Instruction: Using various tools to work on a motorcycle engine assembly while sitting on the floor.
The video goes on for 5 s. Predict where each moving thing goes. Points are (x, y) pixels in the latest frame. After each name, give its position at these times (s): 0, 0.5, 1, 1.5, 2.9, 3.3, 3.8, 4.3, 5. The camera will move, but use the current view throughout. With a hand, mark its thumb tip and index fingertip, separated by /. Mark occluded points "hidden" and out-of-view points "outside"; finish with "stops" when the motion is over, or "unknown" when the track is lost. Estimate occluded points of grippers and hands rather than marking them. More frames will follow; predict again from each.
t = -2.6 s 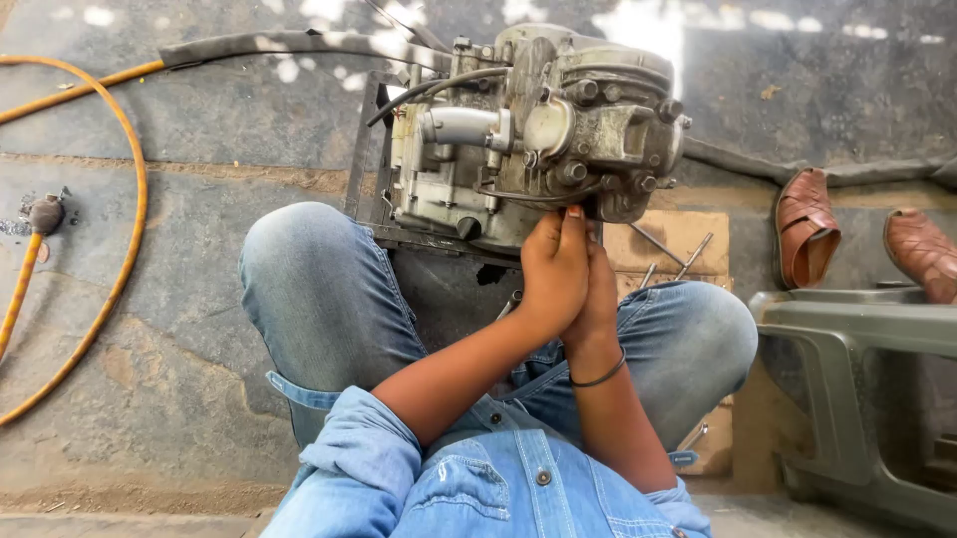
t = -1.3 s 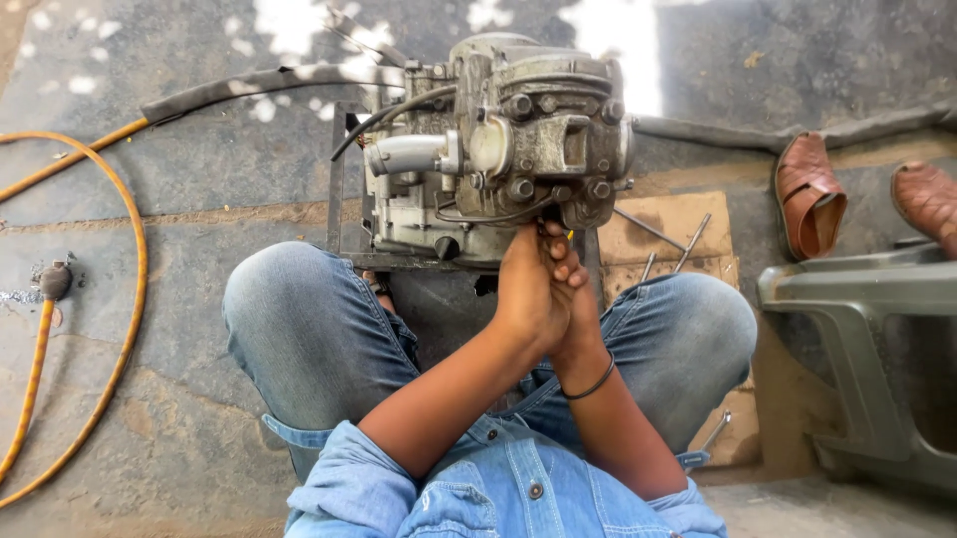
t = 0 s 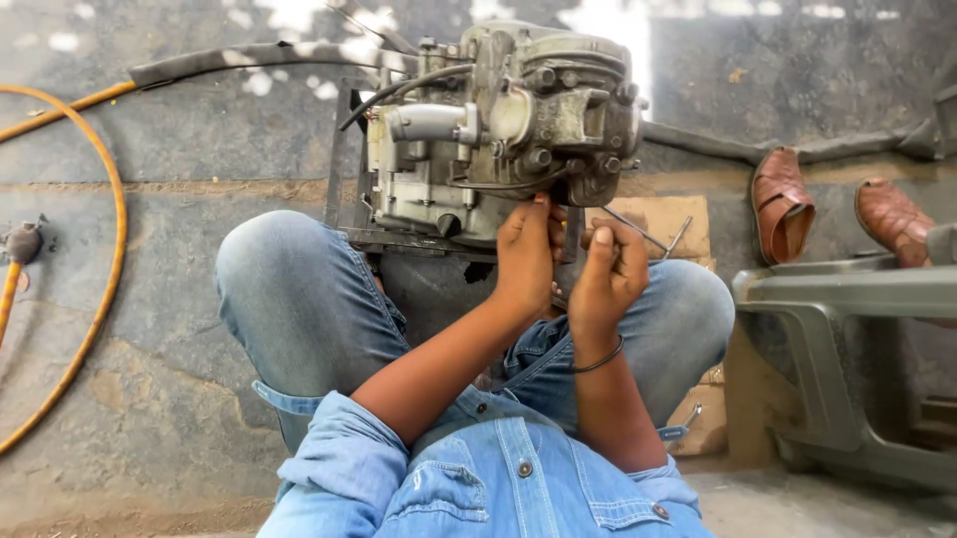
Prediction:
spark plug: hidden hidden hidden hidden hidden (551, 193) (546, 196) (540, 199) (532, 195)
left hand: (538, 196)/(559, 220) (541, 192)/(565, 210) (544, 185)/(556, 206) (534, 189)/(557, 207) (538, 190)/(557, 198) (541, 192)/(556, 201) (553, 191)/(562, 214) (532, 193)/(548, 207) (544, 198)/(549, 218)
right hand: (604, 231)/(598, 226) (608, 211)/(614, 198) (615, 211)/(606, 204) (611, 215)/(600, 210) (596, 208)/(585, 206) (598, 210)/(585, 208) (594, 212)/(581, 215) (596, 216)/(582, 213) (605, 223)/(591, 222)

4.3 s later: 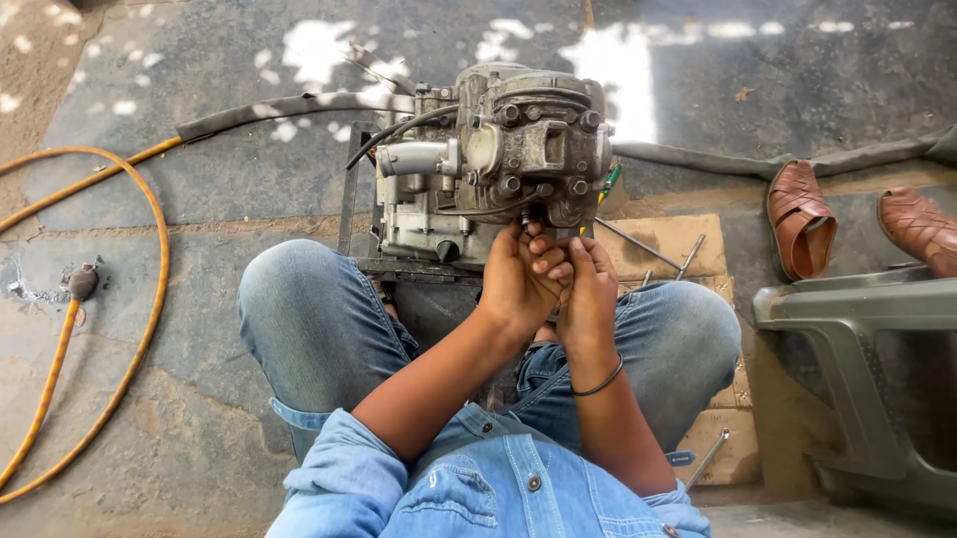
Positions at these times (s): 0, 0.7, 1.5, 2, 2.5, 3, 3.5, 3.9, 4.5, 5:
spark plug: (525, 224) (517, 221) (535, 218) (545, 223) (555, 228) (564, 228) (554, 231) (564, 225) (553, 233) (547, 231)
left hand: (518, 219)/(532, 232) (527, 223)/(535, 243) (528, 243)/(514, 234) (512, 246)/(502, 236) (565, 324)/(551, 299) (546, 342)/(545, 293) (556, 335)/(544, 287) (558, 328)/(545, 292) (561, 319)/(546, 295) (552, 280)/(539, 262)
right hand: (581, 240)/(568, 238) (589, 246)/(576, 246) (527, 229)/(542, 240) (537, 217)/(545, 237) (543, 225)/(559, 223) (554, 225)/(564, 222) (554, 232)/(557, 220) (553, 220)/(564, 220) (540, 228)/(551, 221) (543, 237)/(553, 224)

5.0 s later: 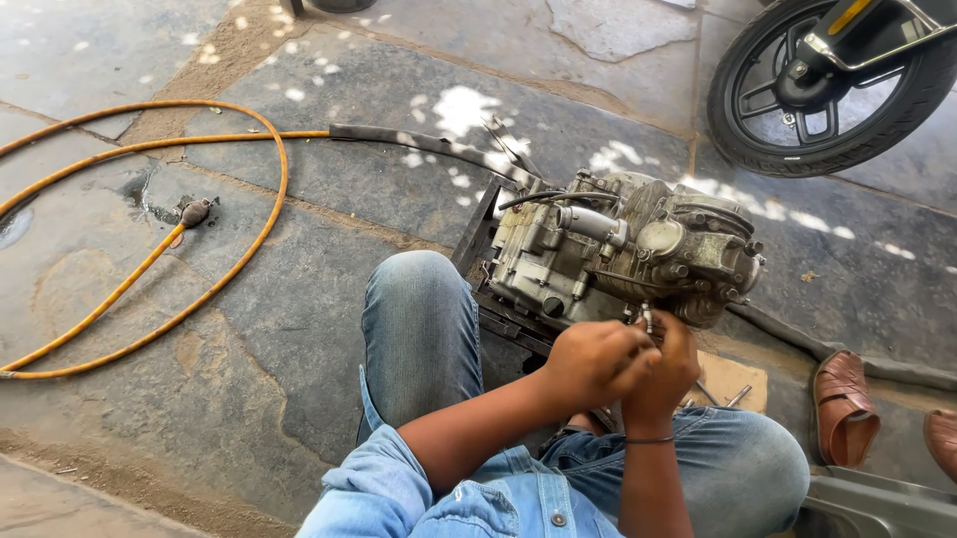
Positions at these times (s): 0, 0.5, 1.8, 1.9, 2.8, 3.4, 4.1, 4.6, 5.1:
spark plug: (646, 318) (610, 313) hidden hidden (612, 383) (604, 388) (586, 366) (551, 301) (518, 276)
left hand: (656, 362)/(646, 342) (617, 310)/(618, 309) (692, 430)/(700, 408) (686, 436)/(696, 415) (606, 394)/(593, 378) (602, 401)/(586, 384) (607, 390)/(587, 373) (590, 323)/(579, 326) (525, 264)/(521, 258)
right hand: (641, 322)/(653, 314) (614, 340)/(616, 328) (632, 483)/(615, 457) (639, 483)/(620, 453) (624, 383)/(630, 370) (616, 394)/(619, 378) (630, 388)/(629, 367) (583, 409)/(593, 406) (644, 385)/(647, 396)

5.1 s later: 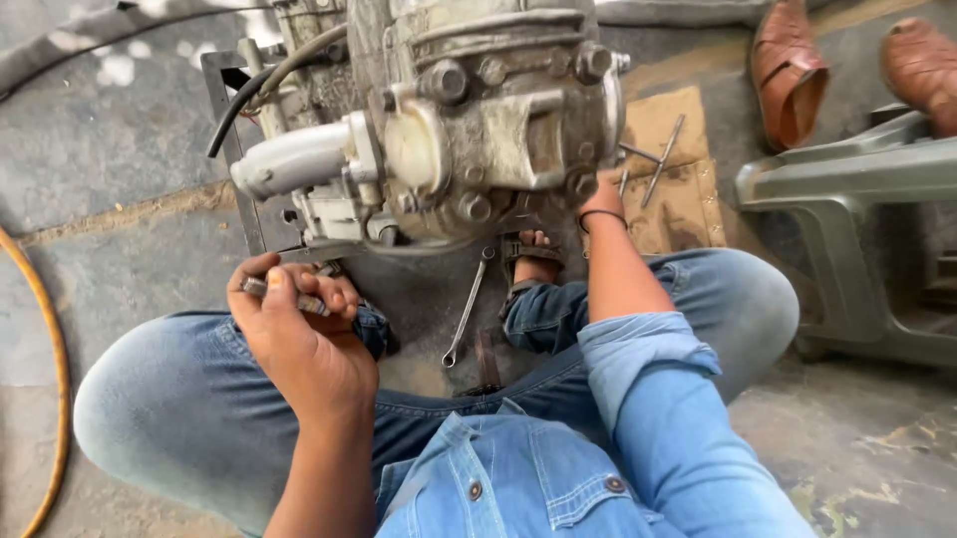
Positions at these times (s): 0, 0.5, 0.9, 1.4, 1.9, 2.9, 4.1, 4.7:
spark plug: (284, 296) (273, 279) (279, 292) (281, 333) (432, 344) (439, 336) hidden hidden
yellow screwdriver shaft: (549, 161) (568, 119) (607, 83) outside (754, 485) (591, 375) hidden outside
green screwdriver handle: hidden (584, 89) (643, 34) outside hidden hidden (284, 113) outside
left hand: (280, 274)/(274, 261) (293, 271)/(282, 259) (280, 272)/(269, 265) (309, 311)/(281, 303) (430, 357)/(420, 331) (420, 343)/(438, 319) (197, 379)/(249, 271) outside
right hand: (576, 181)/(585, 188) (551, 184)/(550, 187) (576, 151)/(576, 127) outside (685, 280)/(710, 260) (622, 316)/(637, 283) (457, 314)/(448, 288) (504, 321)/(502, 319)

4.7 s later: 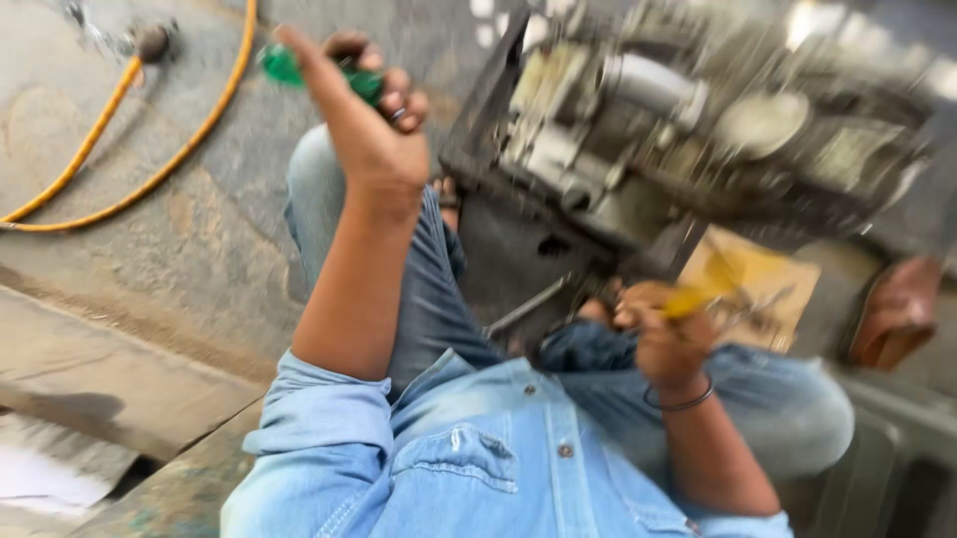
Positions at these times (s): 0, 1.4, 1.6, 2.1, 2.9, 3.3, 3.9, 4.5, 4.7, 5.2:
spark plug: hidden hidden hidden hidden hidden hidden hidden (524, 172) (548, 182) (568, 209)
yellow screwdriver shaft: (691, 299) (704, 379) (697, 377) (697, 378) (668, 380) (667, 372) (826, 433) (716, 291) (684, 282) (672, 285)
green screwdriver handle: (321, 75) (515, 179) (528, 190) (529, 186) (558, 212) (562, 222) (669, 303) (669, 356) (701, 357) (802, 361)
left hand: (276, 57)/(345, 61) (536, 168)/(553, 200) (547, 171)/(561, 208) (553, 177)/(562, 212) (590, 209)/(594, 246) (597, 222)/(601, 271) (596, 221)/(587, 276) (539, 186)/(536, 148) (535, 191)/(546, 152) (549, 211)/(568, 198)
right hand: (632, 319)/(624, 319) (646, 327)/(641, 310) (650, 328)/(646, 312) (643, 325)/(641, 309) (608, 310)/(630, 292) (604, 298)/(629, 289) (770, 378)/(755, 340) (706, 317)/(712, 281) (690, 292)/(702, 266) (682, 297)/(684, 276)

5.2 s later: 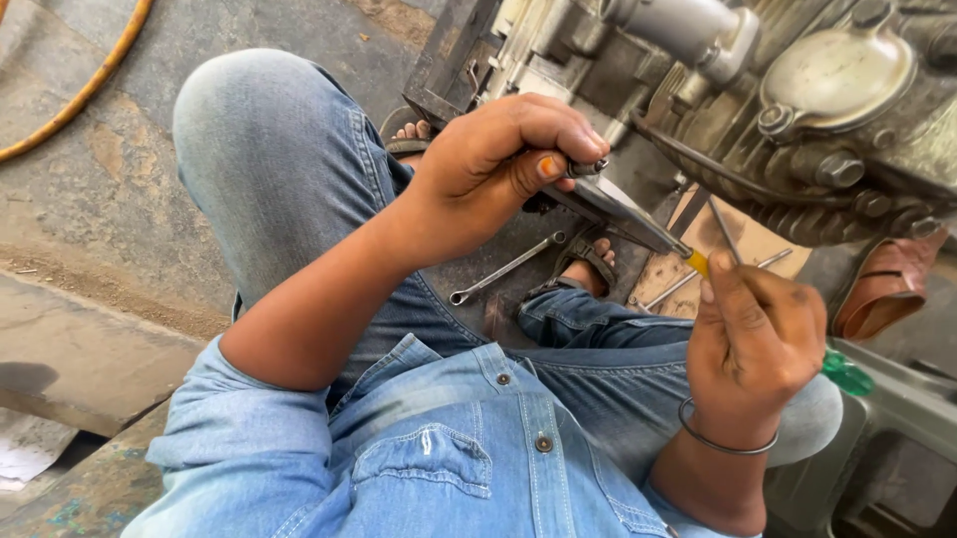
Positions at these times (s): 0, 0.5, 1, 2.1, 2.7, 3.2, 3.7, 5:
spark plug: (588, 166) (583, 202) (586, 240) (586, 169) (592, 176) (600, 170) (574, 112) (588, 136)
yellow screwdriver shaft: (700, 265) (695, 282) (695, 303) (715, 267) (717, 259) (720, 253) (704, 224) (670, 239)
green screwdriver handle: (846, 374) (859, 385) (859, 381) (856, 390) (900, 375) (881, 369) (858, 340) (761, 380)
left hand: (562, 166)/(590, 150) (572, 190)/(589, 176) (576, 238)/(591, 228) (596, 198)/(603, 149) (582, 186)/(605, 158) (599, 183)/(620, 154) (576, 123)/(591, 89) (595, 166)/(605, 118)
right hand: (709, 278)/(719, 256) (710, 295)/(717, 276) (703, 317)/(710, 286) (717, 282)/(739, 255) (723, 275)/(738, 247) (723, 269)/(740, 242) (712, 246)/(725, 212) (671, 259)/(695, 224)

